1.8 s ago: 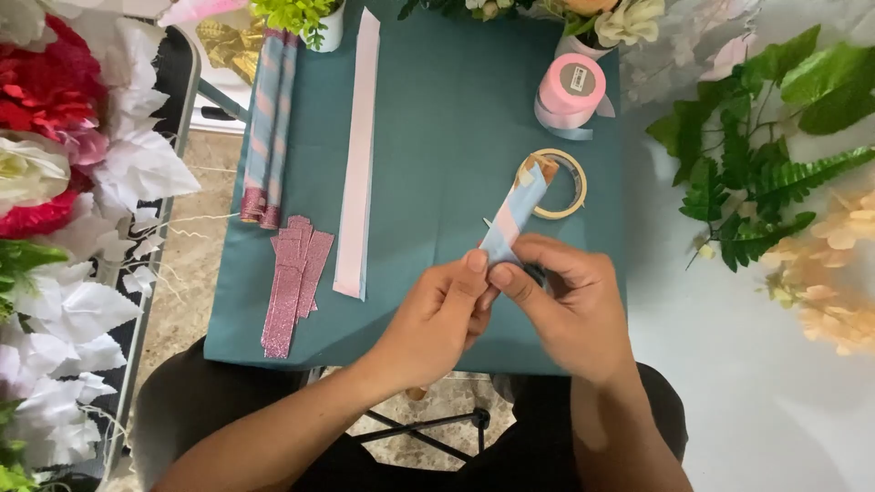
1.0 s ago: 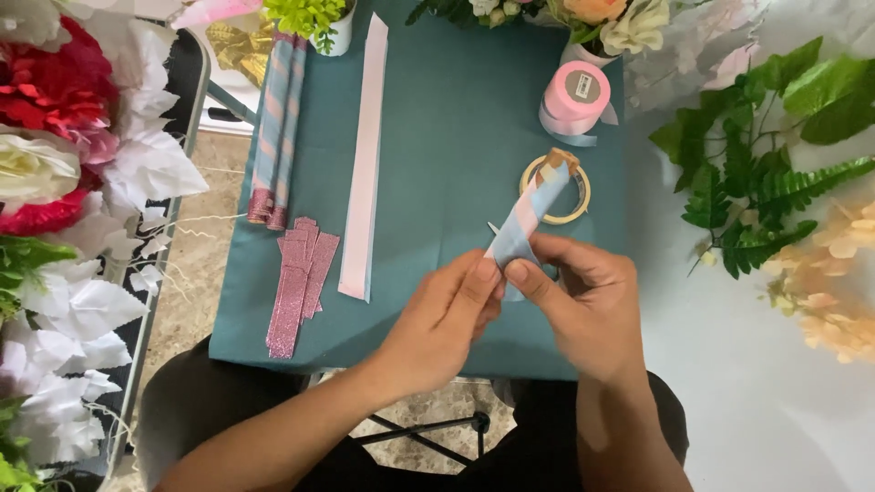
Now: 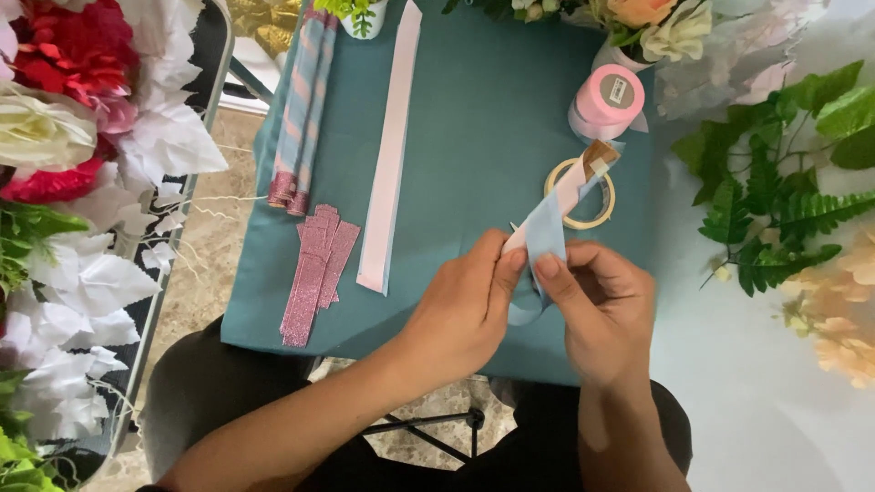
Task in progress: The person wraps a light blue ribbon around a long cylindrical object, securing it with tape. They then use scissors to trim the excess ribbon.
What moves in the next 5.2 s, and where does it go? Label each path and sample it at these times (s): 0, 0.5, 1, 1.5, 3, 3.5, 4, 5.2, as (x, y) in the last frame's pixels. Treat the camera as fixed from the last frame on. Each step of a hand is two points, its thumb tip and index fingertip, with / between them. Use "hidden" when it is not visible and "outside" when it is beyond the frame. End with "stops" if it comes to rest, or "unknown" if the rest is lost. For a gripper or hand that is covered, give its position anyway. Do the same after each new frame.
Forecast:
tube wrapped in blue and pink ribbon: (544, 224) (542, 225) (540, 220) (544, 223) (576, 242) (561, 234) (574, 242) (564, 229)
left hand: (516, 250)/(514, 281) (516, 252)/(510, 269) (513, 248)/(509, 267) (512, 246)/(516, 285) (536, 275)/(508, 302) (526, 253)/(524, 312) (532, 256)/(537, 313) (522, 252)/(525, 317)
right hand: (542, 257)/(538, 278) (535, 263)/(535, 287) (537, 258)/(531, 280) (542, 256)/(536, 277) (544, 255)/(535, 253) (541, 261)/(529, 256) (558, 260)/(542, 252) (533, 265)/(517, 264)

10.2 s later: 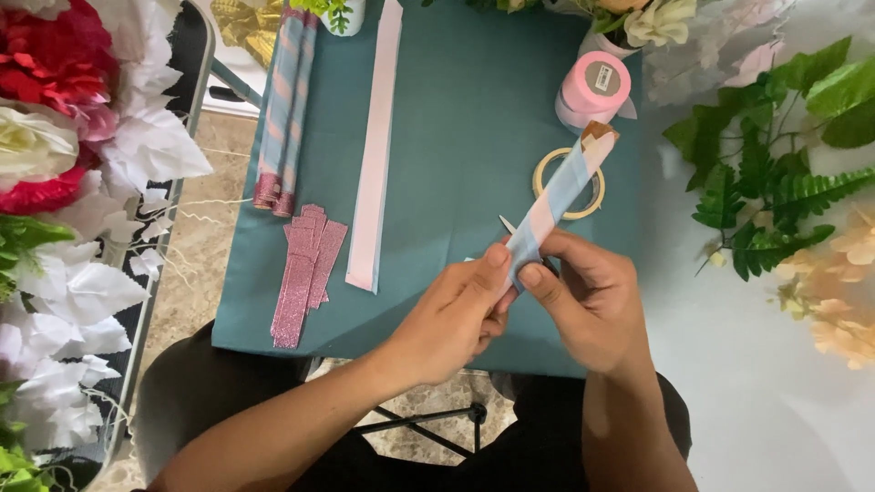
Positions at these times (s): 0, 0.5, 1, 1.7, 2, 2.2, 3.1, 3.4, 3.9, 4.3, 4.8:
tube wrapped in blue and pink ribbon: (541, 216) (538, 213) (544, 209) (542, 206) (555, 209) (557, 206) (551, 205) (565, 226) (559, 209) (557, 209) (563, 204)
left hand: (498, 242)/(502, 315) (505, 242)/(500, 313) (506, 247)/(520, 303) (500, 245)/(501, 308) (511, 250)/(516, 303) (516, 248)/(501, 302) (509, 241)/(489, 302) (515, 262)/(480, 290) (510, 246)/(496, 306) (509, 244)/(496, 310) (510, 248)/(509, 297)
right hand: (511, 270)/(496, 260) (509, 272)/(496, 265) (523, 263)/(513, 257) (513, 266)/(497, 261) (532, 260)/(522, 254) (528, 253)/(525, 247) (516, 271)/(511, 255) (531, 245)/(520, 261) (526, 252)/(517, 254) (517, 260)/(509, 258) (534, 247)/(527, 241)

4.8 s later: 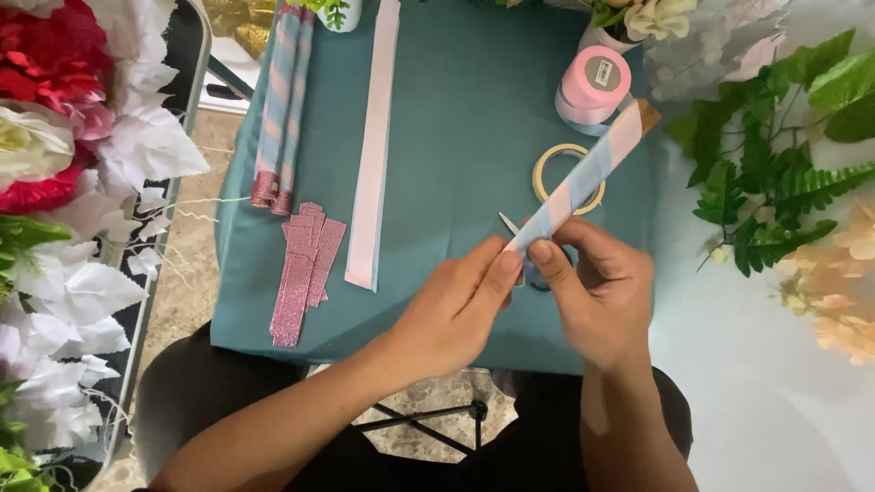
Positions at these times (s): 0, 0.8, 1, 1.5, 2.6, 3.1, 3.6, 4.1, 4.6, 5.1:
left hand: (509, 244)/(509, 294) (511, 243)/(506, 302) (510, 239)/(503, 301) (518, 258)/(499, 287) (490, 229)/(505, 301) (493, 228)/(507, 305) (506, 238)/(501, 300) (504, 239)/(501, 304) (514, 246)/(489, 293) (503, 238)/(501, 299)
right hand: (533, 244)/(526, 238) (519, 251)/(509, 240) (516, 252)/(505, 246) (542, 254)/(516, 264) (515, 256)/(508, 254) (521, 259)/(514, 256) (516, 248)/(511, 249) (512, 256)/(505, 253) (520, 250)/(506, 256) (521, 249)/(512, 254)

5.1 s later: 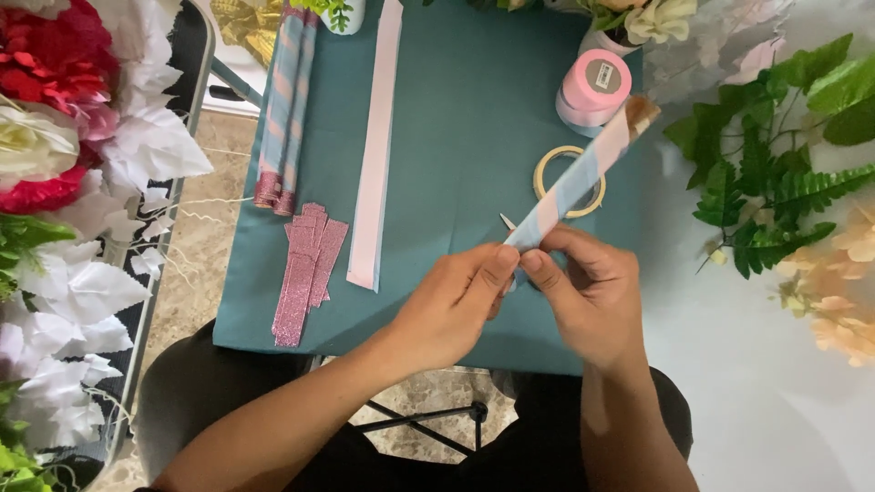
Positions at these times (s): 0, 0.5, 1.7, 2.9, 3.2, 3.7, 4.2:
tube wrapped in blue and pink ribbon: (566, 190) (571, 185) (565, 180) (579, 193) (581, 196) (587, 187) (576, 178)
right hand: (523, 250)/(514, 255) (533, 248)/(529, 250) (519, 256)/(524, 248) (517, 259)/(522, 259) (520, 265)/(528, 265) (529, 255)/(536, 255) (518, 260)/(521, 251)

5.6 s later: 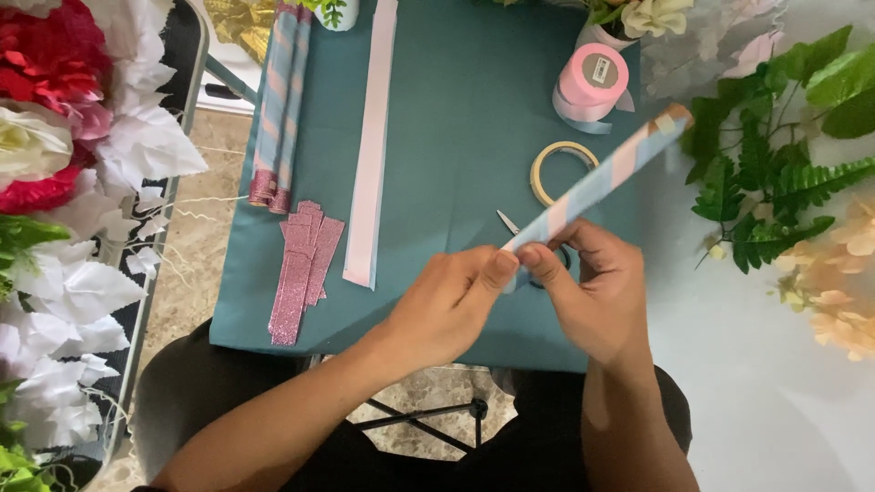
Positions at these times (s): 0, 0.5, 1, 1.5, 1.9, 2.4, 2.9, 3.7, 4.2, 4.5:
tube wrapped in blue and pink ribbon: (585, 191) (577, 177) (573, 172) (574, 165) (568, 166) (566, 166) (566, 155) (564, 153) (571, 159) (588, 160)
left hand: (507, 246)/(489, 305) (496, 237)/(492, 308) (502, 234)/(495, 303) (497, 242)/(505, 297) (489, 234)/(502, 295) (504, 239)/(504, 302) (497, 233)/(503, 299) (496, 235)/(504, 290) (503, 238)/(501, 306) (513, 241)/(494, 304)
right hand: (520, 246)/(524, 254) (507, 256)/(519, 251) (507, 258)/(506, 249) (514, 243)/(513, 245) (510, 250)/(510, 241) (516, 254)/(515, 249) (503, 252)/(499, 247) (507, 253)/(505, 240) (510, 260)/(510, 259) (512, 272)/(519, 265)

